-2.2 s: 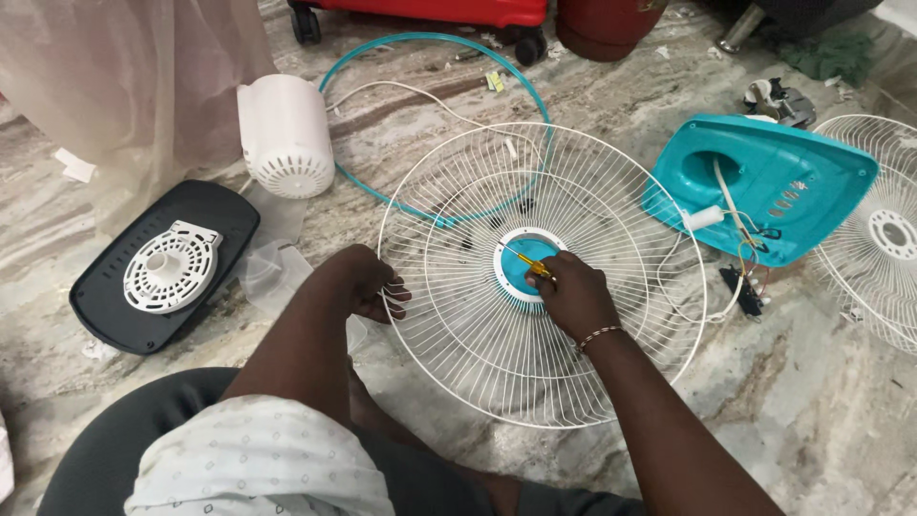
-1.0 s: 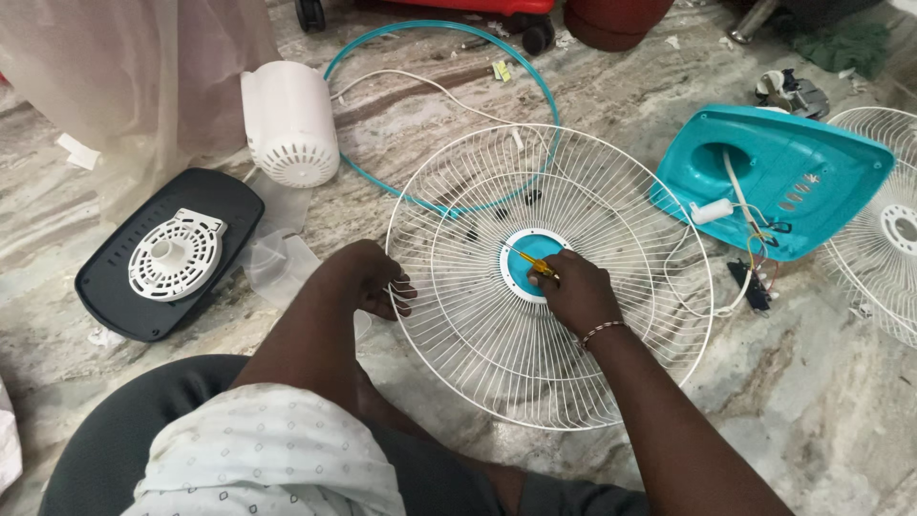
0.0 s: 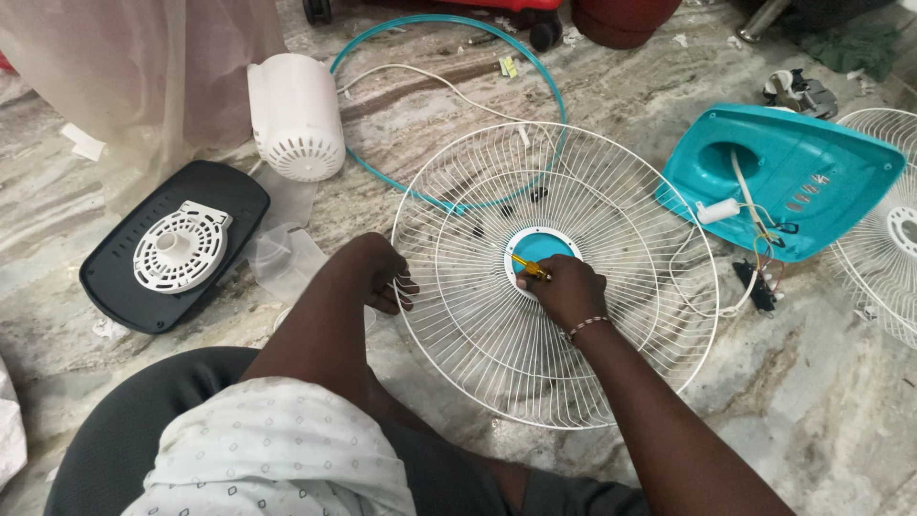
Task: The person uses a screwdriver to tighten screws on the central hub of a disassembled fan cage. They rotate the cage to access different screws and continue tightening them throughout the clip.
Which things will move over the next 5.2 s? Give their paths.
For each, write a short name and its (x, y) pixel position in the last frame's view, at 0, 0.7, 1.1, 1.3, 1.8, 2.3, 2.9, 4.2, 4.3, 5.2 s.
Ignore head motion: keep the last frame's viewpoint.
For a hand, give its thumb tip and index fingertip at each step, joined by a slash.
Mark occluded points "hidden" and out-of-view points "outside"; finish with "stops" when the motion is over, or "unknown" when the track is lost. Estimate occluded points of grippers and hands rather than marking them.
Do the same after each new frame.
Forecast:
left hand: (401, 272)/(409, 285) (390, 269)/(395, 289) (389, 260)/(387, 276) (389, 247)/(392, 261) (388, 242)/(393, 261) (386, 245)/(390, 263) (383, 246)/(388, 264) (390, 263)/(395, 276) stops

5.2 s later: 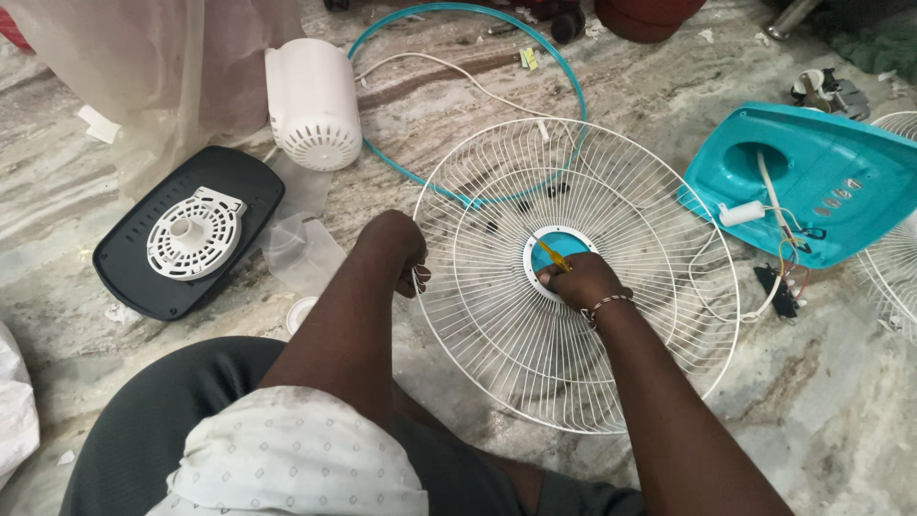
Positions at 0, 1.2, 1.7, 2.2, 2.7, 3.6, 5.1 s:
white wire fan cage with teal hub: (560, 264) (561, 269) (565, 272) (577, 270) (578, 273) (571, 274) (561, 263)
yellow-handled screwdriver: (555, 257) (554, 269) (596, 236) (611, 236) (720, 228) (663, 243) (564, 278)
left hand: (417, 257)/(420, 271) (417, 270)/(424, 284) (417, 274)/(423, 288) (437, 270)/(422, 295) (454, 220)/(432, 212) (435, 197)/(431, 196) (419, 192)/(422, 198)
right hand: (539, 279)/(550, 280) (547, 293)/(565, 290) (575, 257)/(581, 271) (593, 255)/(586, 255) (695, 246)/(694, 239) (652, 256)/(667, 254) (573, 288)/(573, 264)

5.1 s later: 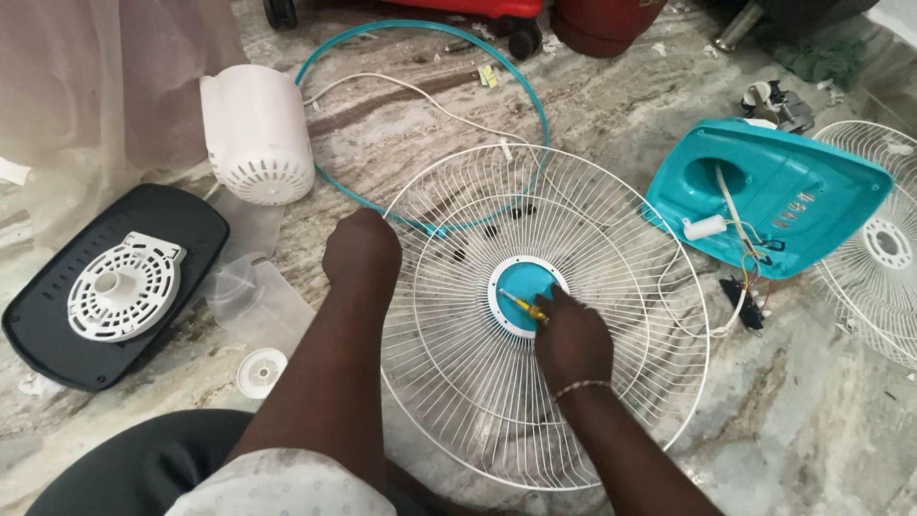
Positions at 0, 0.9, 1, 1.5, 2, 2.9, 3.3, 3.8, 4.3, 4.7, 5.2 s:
yellow-handled screwdriver: (532, 311) (516, 312) (517, 311) (534, 298) (550, 291) (526, 304) (528, 305) (530, 303) (540, 295) (544, 284) (535, 283)
left hand: (375, 232)/(378, 236) (376, 229)/(379, 234) (375, 229)/(378, 233) (379, 234)/(379, 233) (378, 229)/(382, 224) (379, 223)/(382, 226) (380, 230)/(384, 233) (380, 234)/(384, 236) (380, 237)/(382, 235) (418, 227)/(412, 181) (417, 265)/(377, 196)
right hand: (541, 321)/(539, 295) (527, 318)/(535, 299) (525, 313)/(529, 300) (539, 302)/(533, 285) (555, 303)/(549, 285) (530, 315)/(534, 294) (527, 312)/(538, 287) (530, 311)/(534, 287) (547, 306)/(540, 283) (552, 298)/(549, 288) (528, 310)/(545, 278)

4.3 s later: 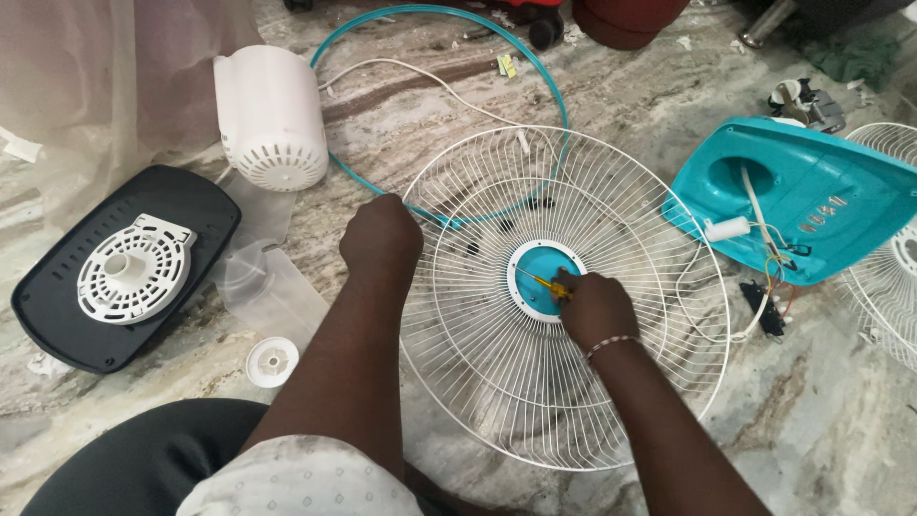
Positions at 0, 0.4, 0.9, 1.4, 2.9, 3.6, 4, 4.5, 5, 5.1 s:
yellow-handled screwdriver: (556, 288) (560, 277) (552, 276) (551, 273) (546, 270) stops
left hand: (398, 223)/(400, 221) (439, 214)/(435, 167) (435, 252)/(398, 181) (416, 211)/(402, 228) (406, 202)/(397, 216) (406, 203)/(393, 219) (486, 225)/(499, 208) (502, 286)/(514, 252) stops
right hand: (563, 300)/(556, 277) (568, 292)/(566, 282) (544, 302)/(562, 272) stops

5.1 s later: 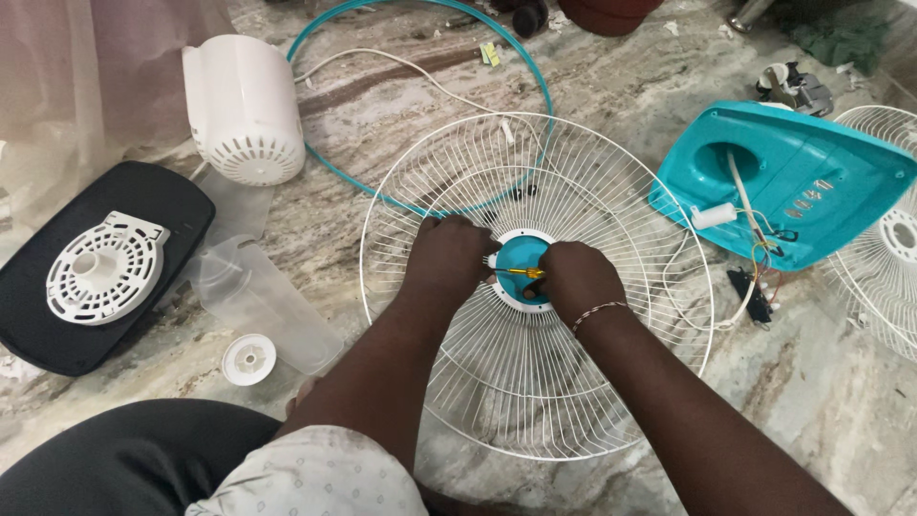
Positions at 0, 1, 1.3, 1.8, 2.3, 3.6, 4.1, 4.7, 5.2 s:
yellow-handled screwdriver: (530, 272) (534, 274) (532, 273) (528, 272) (531, 275) (529, 280) (524, 260) (511, 258) (509, 264)
left hand: (489, 278)/(498, 252) (495, 284)/(506, 264) (494, 285)/(497, 277) (494, 298)/(503, 278) (496, 296)/(506, 277) (498, 294)/(510, 242) (497, 299)/(514, 233) stops
right hand: (530, 298)/(553, 285) (533, 302)/(556, 285) (532, 300)/(555, 286) (531, 297)/(552, 283) (540, 295)/(552, 282) (531, 291)/(533, 275) (522, 272)/(521, 250) (515, 269)/(505, 253) (515, 277)/(505, 261)

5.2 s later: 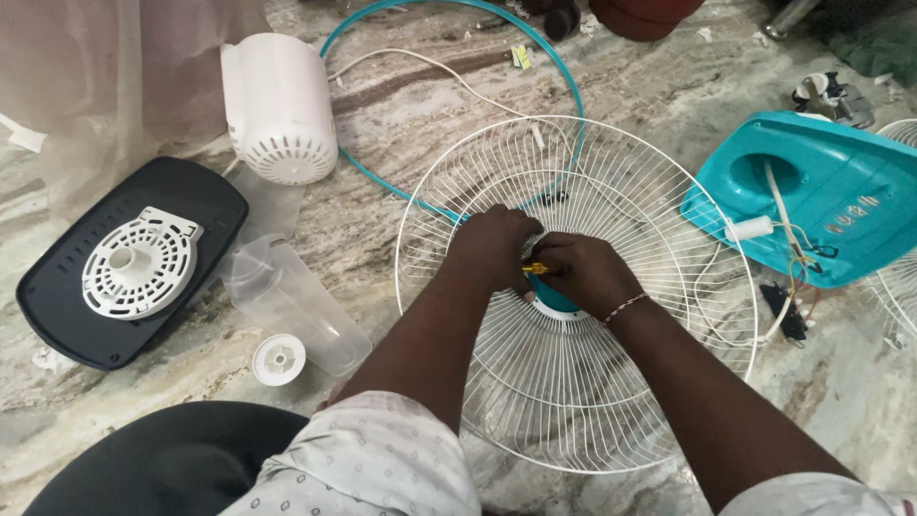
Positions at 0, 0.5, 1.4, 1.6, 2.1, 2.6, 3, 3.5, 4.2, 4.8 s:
yellow-handled screwdriver: (536, 268) (544, 262) (543, 253) (541, 252) (543, 247) (542, 249) (543, 248) (538, 250) (563, 252) (560, 264)
right hand: (542, 281)/(532, 265) (548, 274)/(535, 256) (536, 269)/(535, 254) (538, 270)/(536, 251) (537, 262)/(545, 257) (539, 269)/(536, 256) (538, 263)/(539, 258) (535, 265)/(537, 259) (555, 270)/(561, 248) (561, 273)/(556, 262)

